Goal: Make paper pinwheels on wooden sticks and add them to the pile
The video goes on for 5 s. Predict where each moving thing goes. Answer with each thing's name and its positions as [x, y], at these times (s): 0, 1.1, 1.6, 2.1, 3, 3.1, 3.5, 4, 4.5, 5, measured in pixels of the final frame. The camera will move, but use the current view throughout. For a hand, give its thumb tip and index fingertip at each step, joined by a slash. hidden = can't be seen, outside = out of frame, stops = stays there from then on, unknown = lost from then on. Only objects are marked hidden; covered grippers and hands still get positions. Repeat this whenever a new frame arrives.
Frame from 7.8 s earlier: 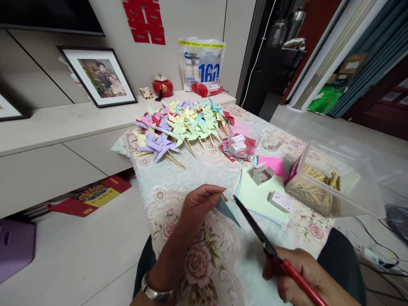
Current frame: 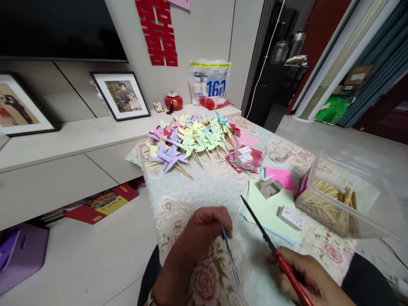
light blue paper square: [229, 253] [233, 262] [234, 216] [235, 219] [227, 211] [228, 208] [232, 201] [228, 215] [229, 222] [224, 216]
left hand: [230, 229]/[227, 235] [233, 243]/[235, 243] [229, 207]/[227, 202] [229, 207]/[228, 199] [223, 206]/[222, 200] unknown

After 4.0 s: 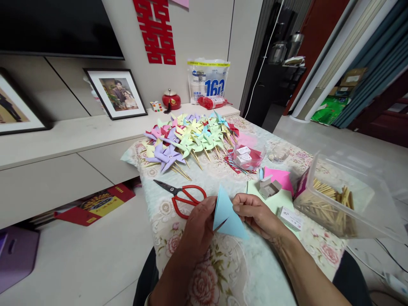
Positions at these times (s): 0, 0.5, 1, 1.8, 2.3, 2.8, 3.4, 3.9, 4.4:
light blue paper square: [227, 217] [228, 225] [223, 218] [225, 210] [234, 196] [220, 202] [213, 204] [211, 202] [212, 198]
left hand: [216, 199]/[222, 209] [226, 208]/[228, 202] [229, 210]/[221, 210] [227, 208]/[224, 204] [218, 203]/[218, 209] [217, 199]/[219, 201] [216, 201]/[211, 204] [215, 200]/[212, 203] [218, 202]/[215, 203]
right hand: [231, 209]/[236, 212] [232, 215]/[236, 218] [231, 210]/[229, 211] [233, 206]/[232, 204] [241, 194]/[243, 198] [237, 212]/[226, 213] [222, 220]/[219, 216] [224, 214]/[214, 215] [223, 214]/[221, 217]

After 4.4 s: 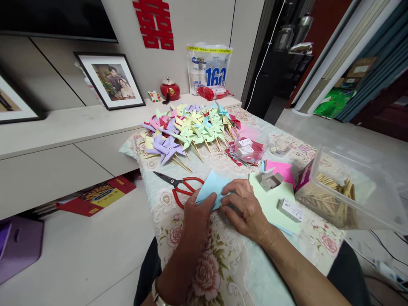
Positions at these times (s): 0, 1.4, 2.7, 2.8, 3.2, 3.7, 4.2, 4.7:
light blue paper square: [214, 190] [214, 189] [216, 190] [216, 190] [215, 189] [228, 201] [232, 201] [239, 189]
right hand: [225, 205]/[222, 208] [224, 205]/[219, 207] [227, 199]/[226, 204] [227, 199]/[226, 204] [226, 199]/[227, 202] [236, 192]/[233, 171] [231, 202]/[231, 172] [240, 187]/[246, 164]

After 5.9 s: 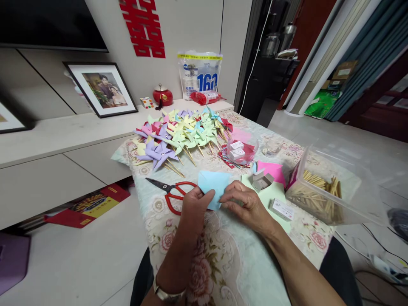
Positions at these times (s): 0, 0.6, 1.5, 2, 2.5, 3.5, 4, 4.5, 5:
light blue paper square: [214, 188] [217, 189] [218, 190] [218, 191] [218, 191] [218, 191] [217, 192] [224, 203] [226, 206]
left hand: [217, 190]/[215, 187] [223, 194]/[220, 191] [224, 195]/[221, 192] [224, 196]/[222, 193] [224, 196]/[223, 194] [224, 196]/[222, 195] [223, 196]/[222, 196] [226, 206]/[225, 205] [223, 211]/[222, 210]
right hand: [223, 202]/[220, 204] [224, 200]/[226, 205] [226, 198]/[227, 204] [226, 199]/[227, 205] [227, 199]/[227, 204] [226, 199]/[227, 204] [225, 199]/[227, 205] [233, 191]/[230, 170] [226, 208]/[221, 177]

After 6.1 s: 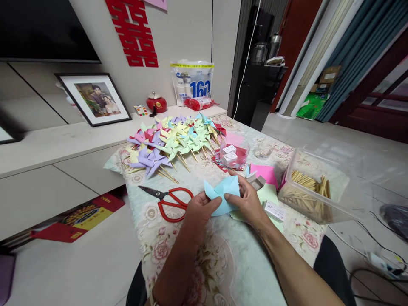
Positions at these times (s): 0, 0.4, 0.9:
light blue paper square: [222, 196] [218, 197] [207, 197]
left hand: [224, 197]/[222, 192] [220, 198]/[218, 195] [208, 195]/[206, 197]
right hand: [225, 196]/[227, 172] [221, 198]/[223, 174] [221, 198]/[217, 191]

